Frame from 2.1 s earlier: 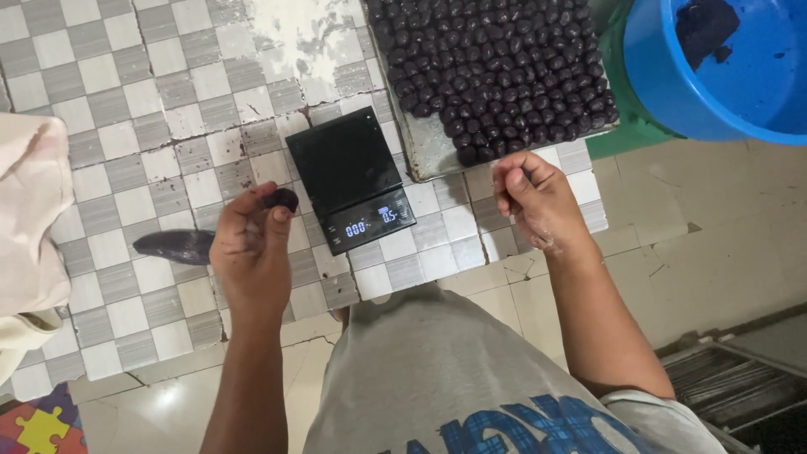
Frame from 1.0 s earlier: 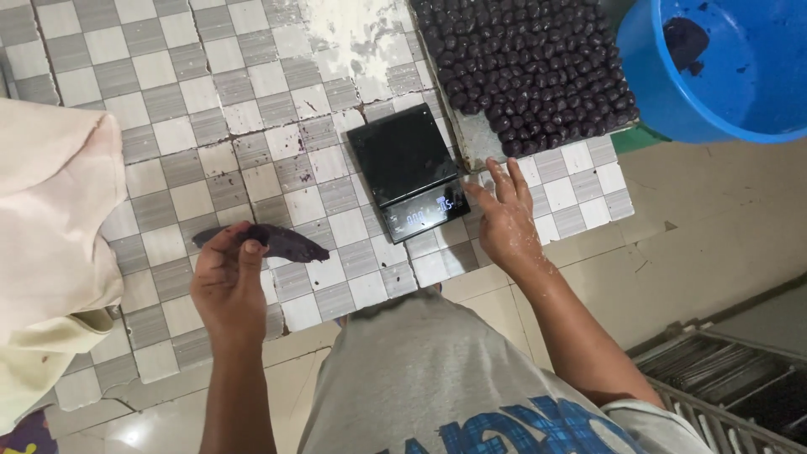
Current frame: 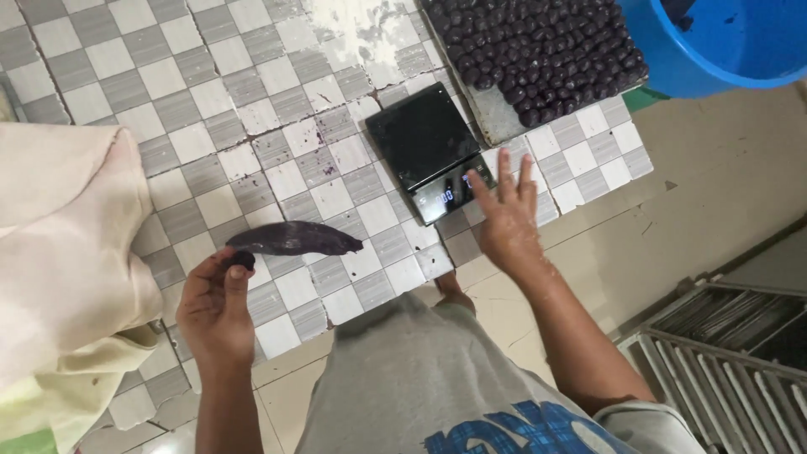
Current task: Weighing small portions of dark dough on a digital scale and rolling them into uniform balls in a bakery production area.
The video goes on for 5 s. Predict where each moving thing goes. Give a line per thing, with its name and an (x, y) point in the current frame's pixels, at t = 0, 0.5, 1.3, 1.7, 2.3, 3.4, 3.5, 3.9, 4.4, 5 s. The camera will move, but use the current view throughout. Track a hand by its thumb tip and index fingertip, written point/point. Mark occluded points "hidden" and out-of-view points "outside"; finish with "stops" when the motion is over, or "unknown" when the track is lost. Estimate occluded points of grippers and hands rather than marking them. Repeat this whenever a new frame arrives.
small dark dough piece: (241, 261) (216, 281) (285, 251) (326, 252) (354, 263) (304, 257) (298, 264) (272, 303) (290, 309) (299, 298)
small dark dough ball: hidden hidden hidden hidden hidden (556, 129) (553, 137) (531, 159) (541, 172) (540, 147)
left hand: (240, 268)/(230, 255) (212, 286)/(204, 274) (285, 257)/(274, 248) (327, 258)/(316, 251) (354, 271)/(344, 267) (301, 264)/(295, 255) (296, 273)/(289, 262) (266, 311)/(260, 298) (285, 318)/(277, 303) (295, 304)/(291, 291)
right hand: (502, 223)/(464, 174) (489, 235)/(435, 183) (503, 191)/(436, 167) (548, 135)/(505, 99) (468, 196)/(418, 192) (544, 137)/(548, 112) (550, 138)/(542, 121) (536, 154)/(526, 132) (551, 157)/(540, 158) (524, 153)/(526, 118)

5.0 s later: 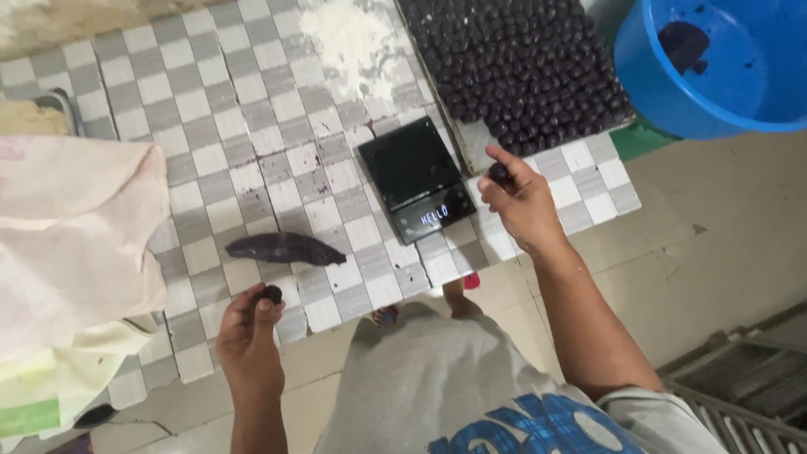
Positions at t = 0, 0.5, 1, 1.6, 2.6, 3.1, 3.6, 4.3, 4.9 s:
small dark dough piece: (270, 295) (295, 260) (296, 260) (307, 251) (369, 195) (386, 177) (358, 196) (341, 200) (330, 192)
small dark dough ball: (499, 173) (496, 159) (458, 144) (416, 152) (436, 127) (406, 158) (418, 138) (412, 144) hidden
left hand: (265, 300)/(264, 288) (289, 267)/(287, 257) (290, 266)/(289, 255) (301, 256)/(299, 246) (355, 197)/(365, 185) (390, 183)/(388, 179) (357, 199)/(354, 192) (348, 207)/(334, 194) (332, 200)/(326, 186)
right hand: (483, 177)/(488, 146) (489, 161)/(481, 165) (453, 157)/(448, 120) (487, 123)/(493, 91) (438, 131)/(422, 119) (400, 180)/(387, 154) (425, 134)/(404, 133) (441, 106)/(433, 84) (409, 186)/(397, 164)

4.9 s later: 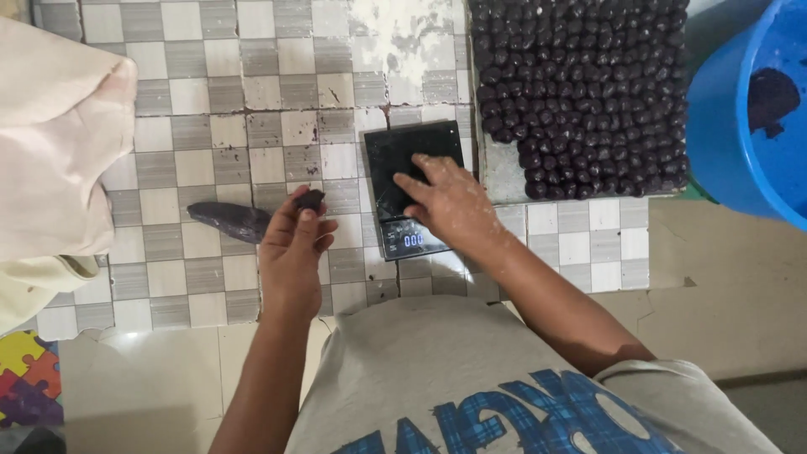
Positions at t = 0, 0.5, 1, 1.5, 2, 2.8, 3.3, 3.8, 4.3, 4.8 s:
small dark dough piece: (310, 201) hidden hidden hidden hidden (351, 199) (341, 202) (331, 217) (332, 223) hidden
small dark dough ball: hidden hidden (446, 183) (473, 151) (471, 154) (469, 157) (466, 152) (492, 167) (480, 169) (403, 174)
left hand: (308, 212)/(308, 191) (353, 145)/(409, 123) (401, 143)/(484, 119) (408, 159)/(385, 102) (396, 188)/(384, 173) (360, 204)/(350, 191) (346, 206)/(342, 189) (343, 218)/(339, 197) (350, 225)/(343, 200) (340, 225)/(333, 200)
right hand: (404, 209)/(399, 180) (400, 219)/(388, 160) (425, 252)/(469, 167) (500, 134)/(469, 129) (432, 195)/(433, 176) (469, 173)/(464, 145) (475, 155)/(460, 139) (478, 175)/(479, 155) (461, 187)/(467, 157) (468, 176)/(471, 146)

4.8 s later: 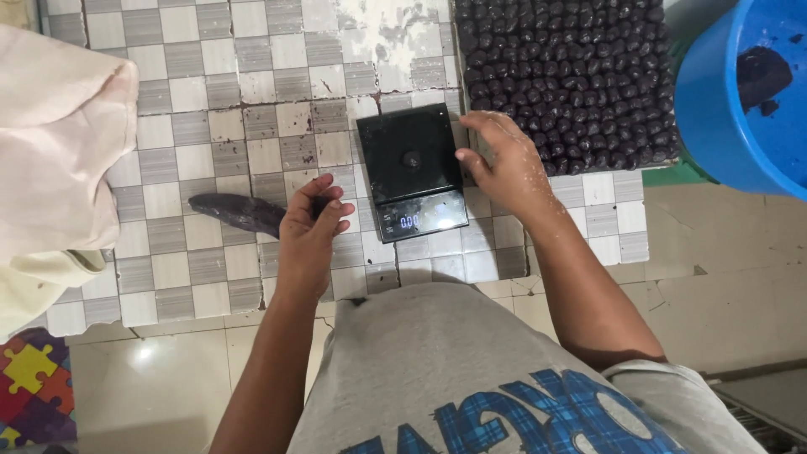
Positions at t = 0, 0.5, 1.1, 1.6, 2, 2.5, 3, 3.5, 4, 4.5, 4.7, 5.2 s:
dark dough lump: hidden hidden hidden hidden hidden hidden (311, 261) (360, 257) (372, 246) (461, 184) (446, 184) (402, 185)
left hand: (337, 205)/(329, 181) (328, 199)/(322, 177) (361, 127)/(409, 98) (365, 136)/(399, 86) (295, 251)/(286, 205) (300, 247)/(298, 227) (303, 275)/(296, 267) (289, 275)/(282, 249) (318, 261)/(314, 256) (404, 207)/(379, 189) (403, 177)/(387, 146) (343, 197)/(357, 191)
right hand: (459, 152)/(460, 121) (436, 155)/(433, 122) (393, 231)/(373, 184) (464, 150)/(451, 120) (477, 175)/(472, 151) (412, 223)/(404, 182) (357, 272)/(346, 229) (359, 255)/(348, 243) (374, 244)/(366, 231) (457, 147)/(444, 168) (488, 107)/(472, 155) (368, 204)/(380, 162)

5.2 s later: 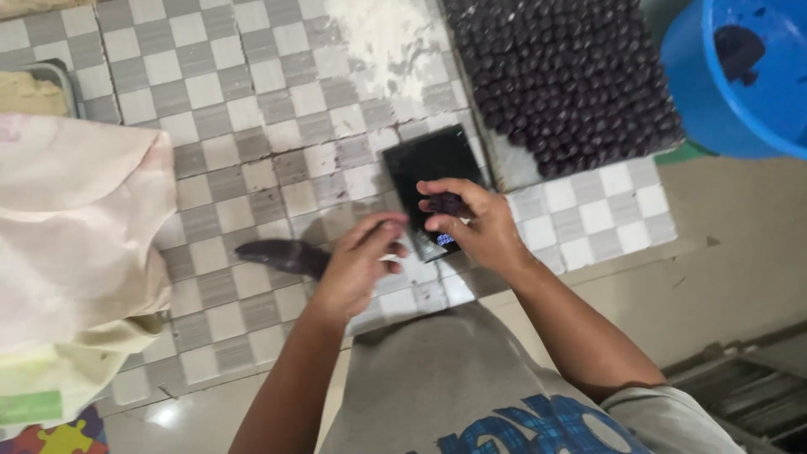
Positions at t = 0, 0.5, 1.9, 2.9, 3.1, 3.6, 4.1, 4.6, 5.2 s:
dark dough lump: (446, 204) (380, 296) (451, 210) (449, 182) (449, 182) (435, 213) (418, 249) (435, 209) (452, 168)
dark dough scrap: hidden hidden (412, 244) (342, 279) (347, 284) (348, 279) (349, 275) (349, 270) (364, 257)
left hand: (390, 224)/(400, 217) (391, 287)/(385, 295) (438, 231)/(429, 223) (331, 280)/(334, 265) (354, 295)/(348, 266) (367, 270)/(370, 262) (420, 238)/(416, 243) (349, 256)/(353, 240) (372, 279)/(361, 241)
right hand: (420, 227)/(425, 186) (365, 314)/(356, 275) (449, 219)/(443, 200) (471, 181)/(470, 158) (483, 171)/(482, 153) (437, 206)/(430, 171) (415, 262)/(403, 233) (446, 186)/(439, 154) (471, 180)/(464, 154)

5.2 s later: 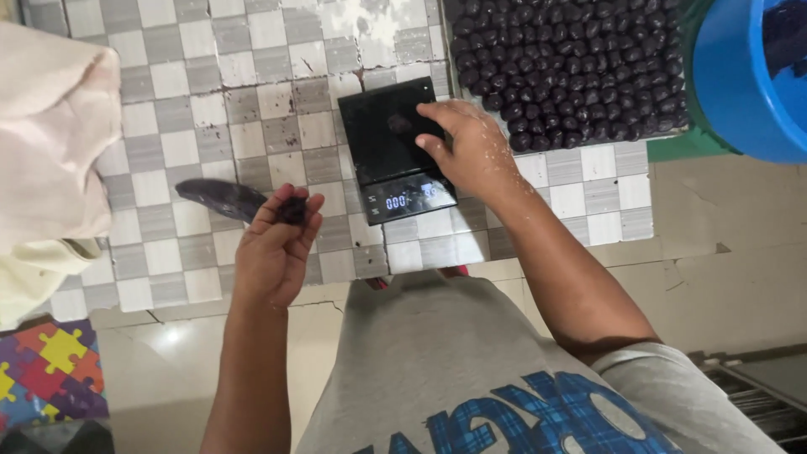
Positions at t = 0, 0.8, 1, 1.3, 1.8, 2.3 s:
dark dough lump: (400, 124) (395, 124) (393, 124) (354, 183) (365, 156) (359, 129)
dark dough scrap: (291, 209) (275, 174) (280, 172) (280, 172) (289, 172) (296, 172)
left hand: (297, 233)/(290, 191) (285, 196)/(282, 177) (290, 203)/(277, 181) (331, 187)/(333, 177) (287, 178)/(285, 168) (295, 186)/(282, 178)
right hand: (420, 140)/(414, 109) (396, 145)/(391, 101) (395, 150)/(389, 109) (355, 191)/(337, 171) (355, 166)/(344, 148) (415, 145)/(408, 122)

